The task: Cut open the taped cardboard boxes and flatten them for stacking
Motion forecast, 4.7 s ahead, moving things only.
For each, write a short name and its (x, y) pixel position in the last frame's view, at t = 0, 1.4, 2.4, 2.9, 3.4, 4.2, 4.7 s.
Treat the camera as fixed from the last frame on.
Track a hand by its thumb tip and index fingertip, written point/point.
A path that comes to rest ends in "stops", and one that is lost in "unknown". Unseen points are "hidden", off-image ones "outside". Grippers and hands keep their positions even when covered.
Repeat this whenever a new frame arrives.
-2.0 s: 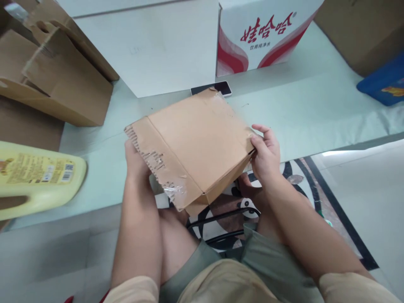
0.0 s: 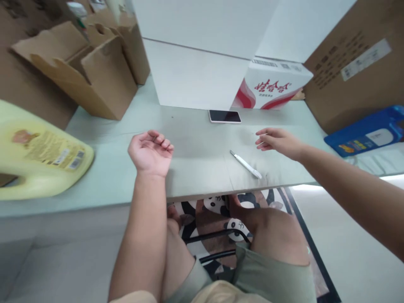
small taped brown cardboard box: (92, 80) (205, 153) (217, 159) (218, 158) (218, 156) (216, 141) (197, 154)
left hand: (147, 132)/(151, 136) (102, 130)/(118, 122) (199, 135)/(193, 127) (204, 135)/(200, 127) (196, 136)/(197, 133) (211, 159)/(204, 174) (206, 141)/(191, 125)
right hand: (258, 137)/(257, 136) (231, 160)/(235, 163) (260, 163)/(258, 156) (261, 165)/(256, 160) (269, 162)/(263, 151) (255, 168)/(247, 155) (237, 185)/(230, 173)

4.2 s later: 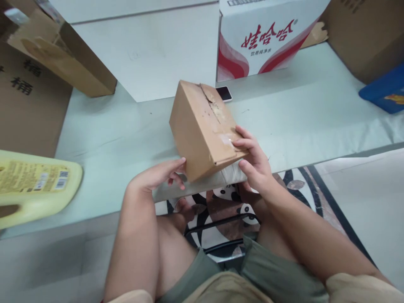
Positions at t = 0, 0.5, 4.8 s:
small taped brown cardboard box: (203, 130) (187, 149) (186, 140)
left hand: (188, 157)/(188, 173) (168, 141)/(155, 123) (117, 131)/(136, 129)
right hand: (237, 164)/(229, 145) (216, 188)/(207, 173) (230, 165)/(233, 131)

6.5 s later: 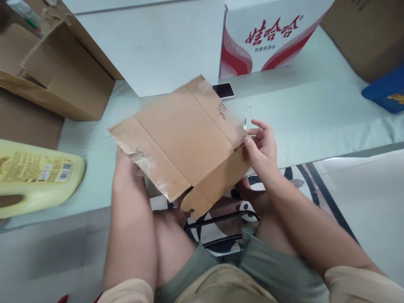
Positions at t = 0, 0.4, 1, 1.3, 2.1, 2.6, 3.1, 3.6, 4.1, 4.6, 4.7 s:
small taped brown cardboard box: (186, 143) (179, 117) (371, 86) (403, 12) (318, 42) stops
small taped brown cardboard box: (64, 74) (64, 74) (64, 74) (64, 74) (64, 74) (64, 74) (131, 111) (202, 135) (207, 142) (204, 132) (208, 133)
left hand: (115, 122)/(133, 115) (102, 120)/(121, 119) (133, 131)/(137, 131) (145, 124)/(143, 132) (89, 138)/(94, 158) (71, 147)/(71, 170) (39, 169)/(39, 171) (111, 121)/(141, 124) (163, 118)/(167, 115) (167, 127)/(169, 120) (173, 134)/(173, 125)
right hand: (244, 137)/(249, 123) (235, 144)/(234, 147) (357, 136)/(392, 144) (396, 71)/outside (209, 108)/(205, 103) (65, 110)/(46, 109) (115, 126)/(132, 133) (219, 158)/(238, 128) (252, 165)/(263, 131) (248, 151)/(248, 131) (256, 153)/(254, 132)

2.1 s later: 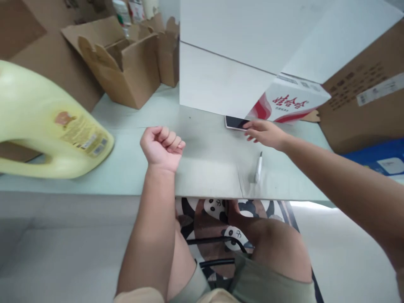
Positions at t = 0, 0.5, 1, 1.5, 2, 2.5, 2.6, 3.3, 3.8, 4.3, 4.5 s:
small taped brown cardboard box: (123, 69) (123, 69) (176, 113) (228, 152) (229, 159) (227, 150) (230, 153) (244, 167) (245, 172) (246, 173) (240, 176)
left hand: (161, 126)/(156, 142) (137, 127)/(131, 146) (99, 135)/(104, 138) (196, 121)/(208, 130) (229, 132)/(223, 130) (233, 139)/(223, 134) (236, 146)/(226, 138) (257, 164)/(240, 151) (259, 165)/(245, 152) (258, 162)/(247, 151) (255, 163)/(248, 158)
right hand: (245, 134)/(243, 130) (135, 94)/(117, 87) (192, 125)/(198, 134) (260, 174)/(272, 156) (287, 185)/(294, 164) (279, 175)/(279, 161) (284, 178)/(283, 163) (311, 192)/(303, 184) (318, 198)/(300, 189) (315, 201)/(310, 183) (320, 205)/(304, 200)

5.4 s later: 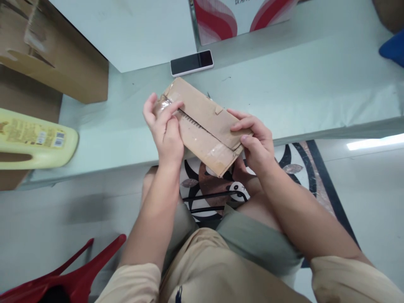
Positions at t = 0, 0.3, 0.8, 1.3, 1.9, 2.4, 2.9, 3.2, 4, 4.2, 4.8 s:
small taped brown cardboard box: (202, 126) (203, 128) (183, 139) (186, 134) (194, 131) (191, 134) (194, 136) (195, 137) (199, 137) stops
white utility knife: (209, 96) (209, 96) (209, 96) (209, 96) (209, 96) (209, 96) (209, 96) (220, 118) (179, 110) (190, 106) (192, 110)
left hand: (173, 113)/(178, 109) (171, 113)/(178, 109) (143, 132)/(146, 119) (148, 131)/(165, 132) (171, 141)/(162, 132) (166, 130)/(164, 120) (166, 130)/(166, 118) (167, 129)/(167, 118) (175, 126)/(178, 116) stops
right hand: (240, 138)/(229, 133) (245, 135)/(233, 118) (235, 124)/(218, 130) (216, 157)/(209, 115) (221, 164)/(212, 137) (222, 156)/(213, 145) (217, 131)/(214, 128) (228, 129)/(227, 126) (210, 119)/(200, 111) (212, 120)/(201, 110) (214, 122)/(202, 112)

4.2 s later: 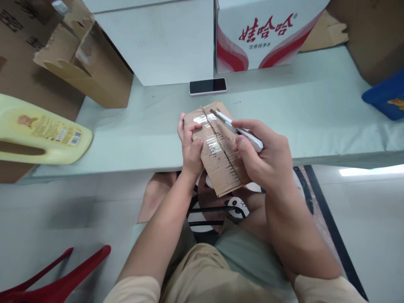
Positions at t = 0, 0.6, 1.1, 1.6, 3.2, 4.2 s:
small taped brown cardboard box: (218, 149) (216, 150) (215, 149) (216, 149) hidden (198, 134)
white utility knife: (239, 130) (233, 133) (230, 135) (230, 138) (243, 130) (245, 123)
right hand: (236, 138)/(226, 129) (238, 140)/(224, 130) (234, 143)/(223, 134) (233, 146)/(223, 141) (244, 140)/(240, 135) (231, 154)/(224, 116)

